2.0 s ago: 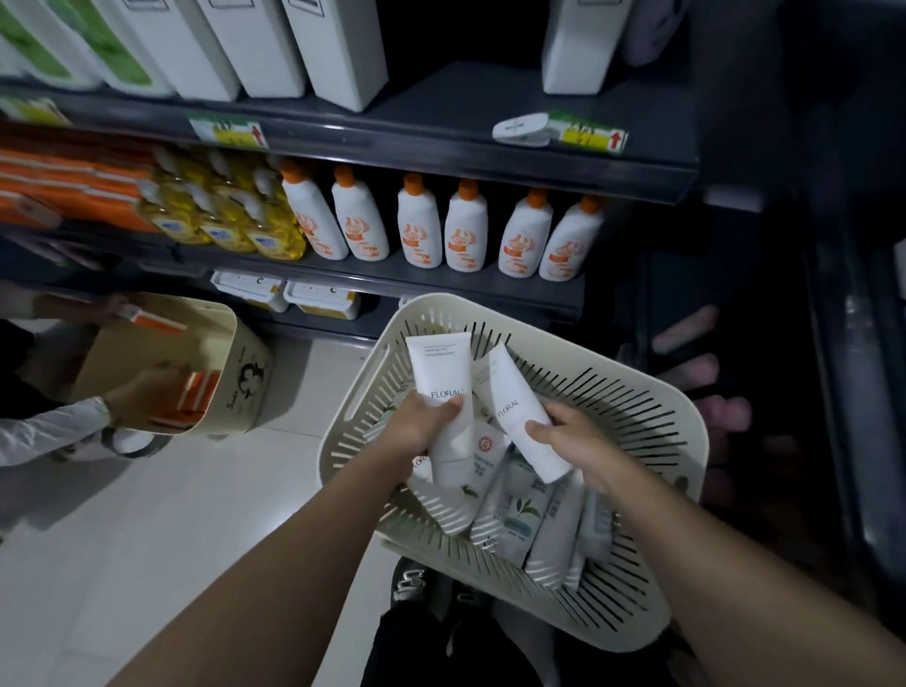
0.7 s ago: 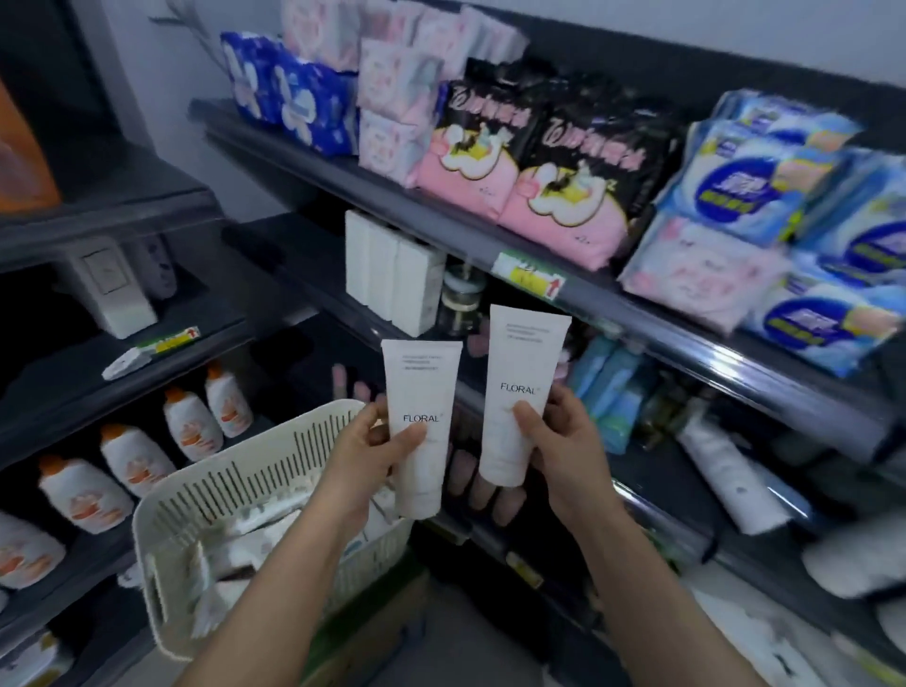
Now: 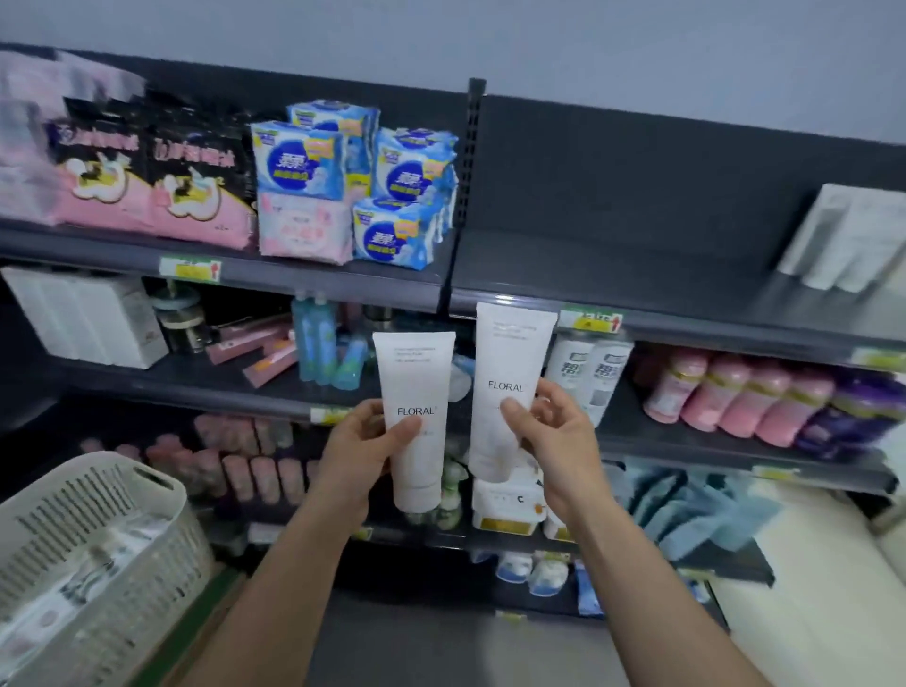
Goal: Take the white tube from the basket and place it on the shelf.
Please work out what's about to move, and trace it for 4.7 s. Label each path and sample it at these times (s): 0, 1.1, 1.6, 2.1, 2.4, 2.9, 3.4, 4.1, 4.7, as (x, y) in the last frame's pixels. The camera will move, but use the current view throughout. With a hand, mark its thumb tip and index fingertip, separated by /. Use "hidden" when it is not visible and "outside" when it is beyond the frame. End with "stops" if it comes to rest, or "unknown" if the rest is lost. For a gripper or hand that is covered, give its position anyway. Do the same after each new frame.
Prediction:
white FLORAL tube: (415, 418) (794, 327) (895, 300) outside outside (874, 258) (883, 254) stops
white FLORAL tube: (504, 390) (892, 337) outside outside outside outside outside outside hidden
left hand: (416, 420)/(411, 410) (797, 330)/(789, 324) outside/(884, 299) outside outside (880, 261)/(862, 255) (885, 262)/(872, 251) (864, 308)/(830, 287) (790, 407)/(760, 390)
right hand: (502, 402)/(513, 377) (879, 353)/(886, 337) outside outside outside outside outside outside (811, 374)/(784, 342)

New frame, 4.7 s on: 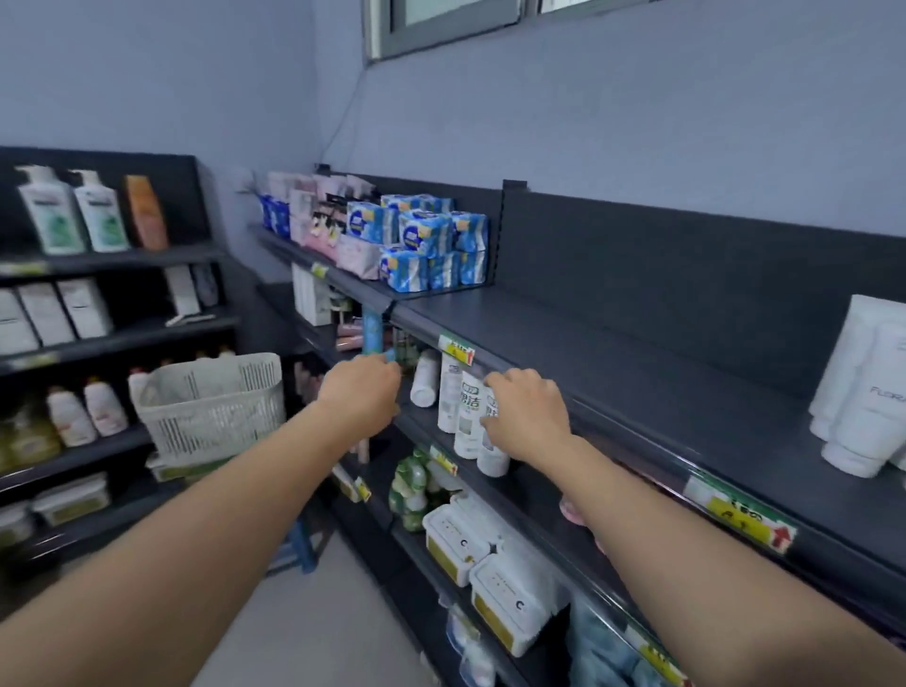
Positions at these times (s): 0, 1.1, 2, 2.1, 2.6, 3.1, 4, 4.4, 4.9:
left hand: (391, 394)/(387, 376) (164, 382)/(152, 374) (163, 356)/(160, 353) (157, 358)/(155, 356) (155, 379)/(151, 379) (175, 403)/(173, 406) (180, 425)/(183, 425) (196, 407)/(194, 403) (205, 406)/(200, 409)
right hand: (482, 410)/(488, 380) (235, 367)/(244, 353) (220, 348)/(224, 341) (216, 349)/(220, 342) (203, 370)/(204, 363) (216, 390)/(215, 389) (251, 407)/(258, 406) (242, 407)/(241, 409) (240, 413)/(250, 415)

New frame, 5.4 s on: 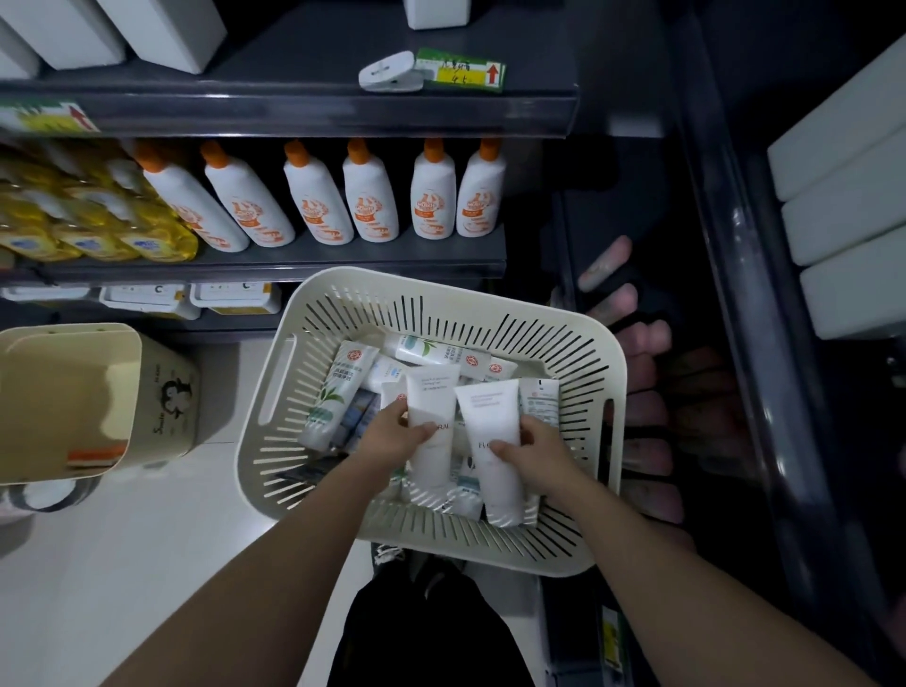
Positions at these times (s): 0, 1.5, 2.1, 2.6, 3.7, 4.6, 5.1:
white FLORAL tube: (432, 432) (714, 552) hidden hidden hidden hidden hidden
white FLORAL tube: (495, 450) outside hidden hidden hidden hidden hidden
left hand: (434, 426)/(427, 410) (767, 576)/(762, 544) unknown
right hand: (490, 443)/(498, 422) outside unknown

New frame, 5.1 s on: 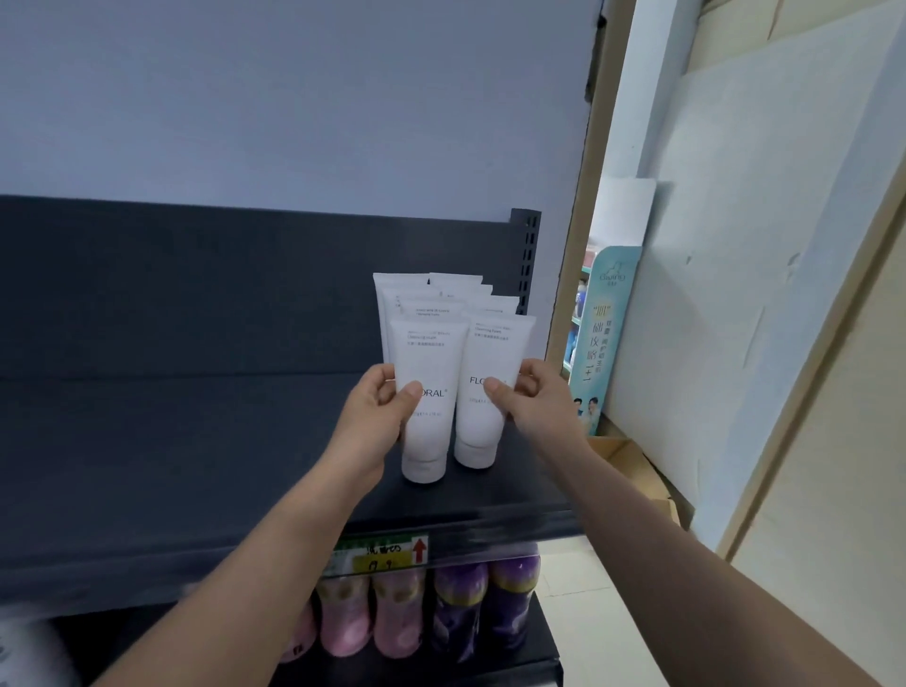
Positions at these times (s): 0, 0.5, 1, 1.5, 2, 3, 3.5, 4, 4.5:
left hand: (415, 382)/(419, 375) (414, 387)/(415, 370) (368, 442)/(336, 394) outside unknown
right hand: (485, 382)/(500, 369) (486, 384)/(502, 361) (475, 405)/(500, 354) (234, 622)/(226, 527) outside unknown

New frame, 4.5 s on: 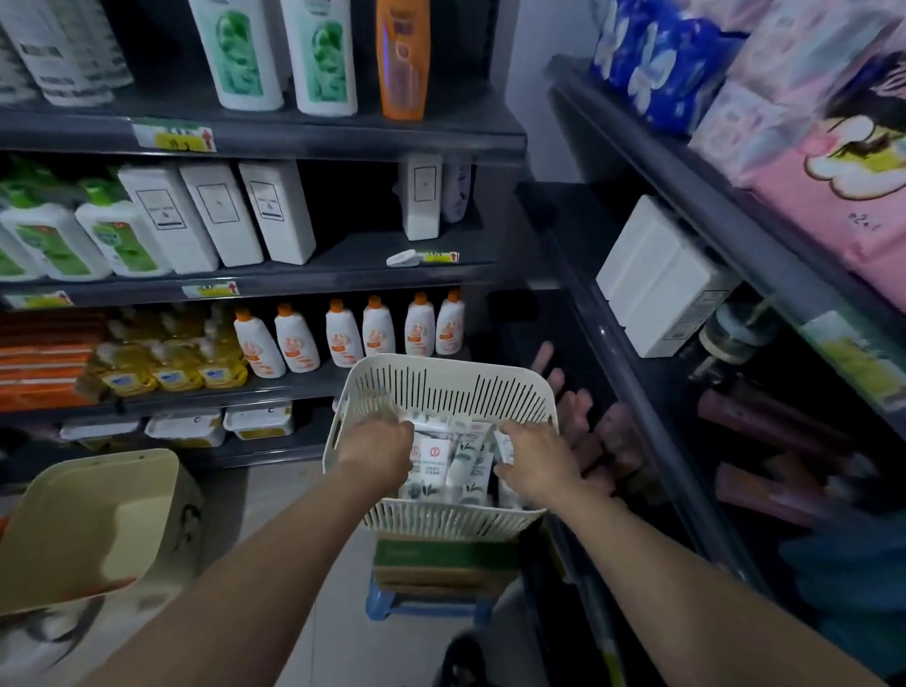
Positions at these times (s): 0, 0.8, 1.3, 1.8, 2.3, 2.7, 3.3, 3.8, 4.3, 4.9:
white tube with teal seaweed print: hidden (413, 462) (409, 478) (426, 449) (470, 395) (533, 405) (591, 485) outside hidden hidden
white tube with green leaf print: hidden (509, 450) (495, 468) (494, 454) (532, 394) (617, 424) (717, 568) outside hidden hidden
left hand: (399, 453)/(398, 429) (413, 469)/(401, 450) (409, 462)/(405, 463) (424, 424)/(426, 434) (467, 377)/(474, 382) (528, 374)/(542, 374) (599, 442)/(622, 447) outside unknown
right hand: (496, 459)/(498, 425) (495, 455)/(505, 444) (490, 469)/(493, 465) (495, 444)/(492, 442) (540, 385)/(536, 380) (631, 410)/(635, 402) (754, 554)/(769, 550) outside unknown

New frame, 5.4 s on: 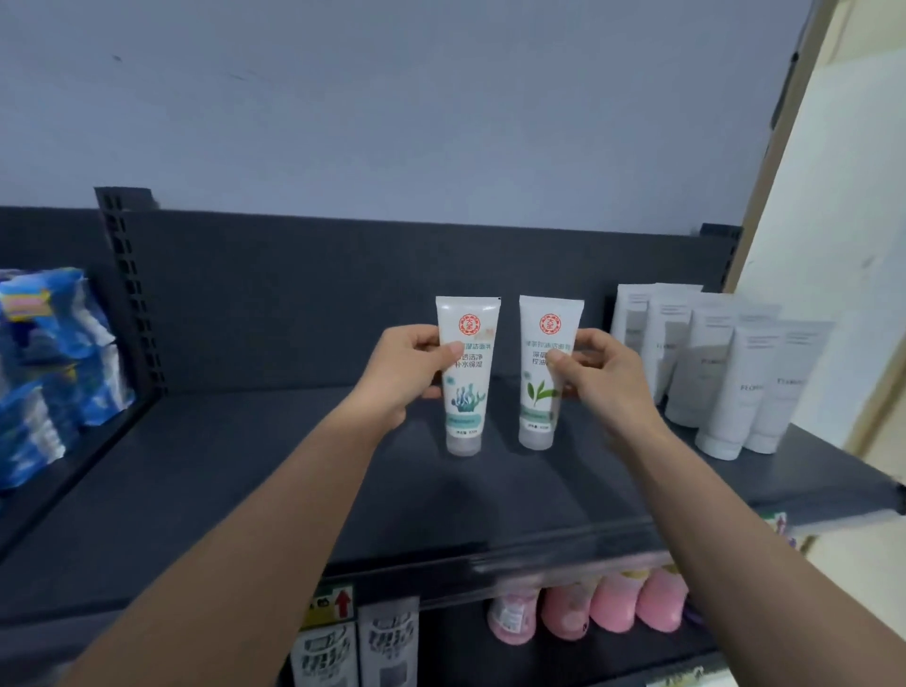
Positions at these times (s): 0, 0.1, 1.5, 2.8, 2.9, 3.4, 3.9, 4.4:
white tube with teal seaweed print: (466, 374) (475, 368) (515, 339) hidden hidden hidden hidden hidden
white tube with green leaf print: (544, 371) (550, 367) (550, 334) hidden hidden hidden hidden hidden
left hand: (457, 346)/(466, 345) (467, 343)/(475, 341) (506, 332)/(512, 323) outside unknown
right hand: (550, 353)/(553, 343) (556, 350)/(557, 338) (559, 334)/(559, 317) outside outside unknown

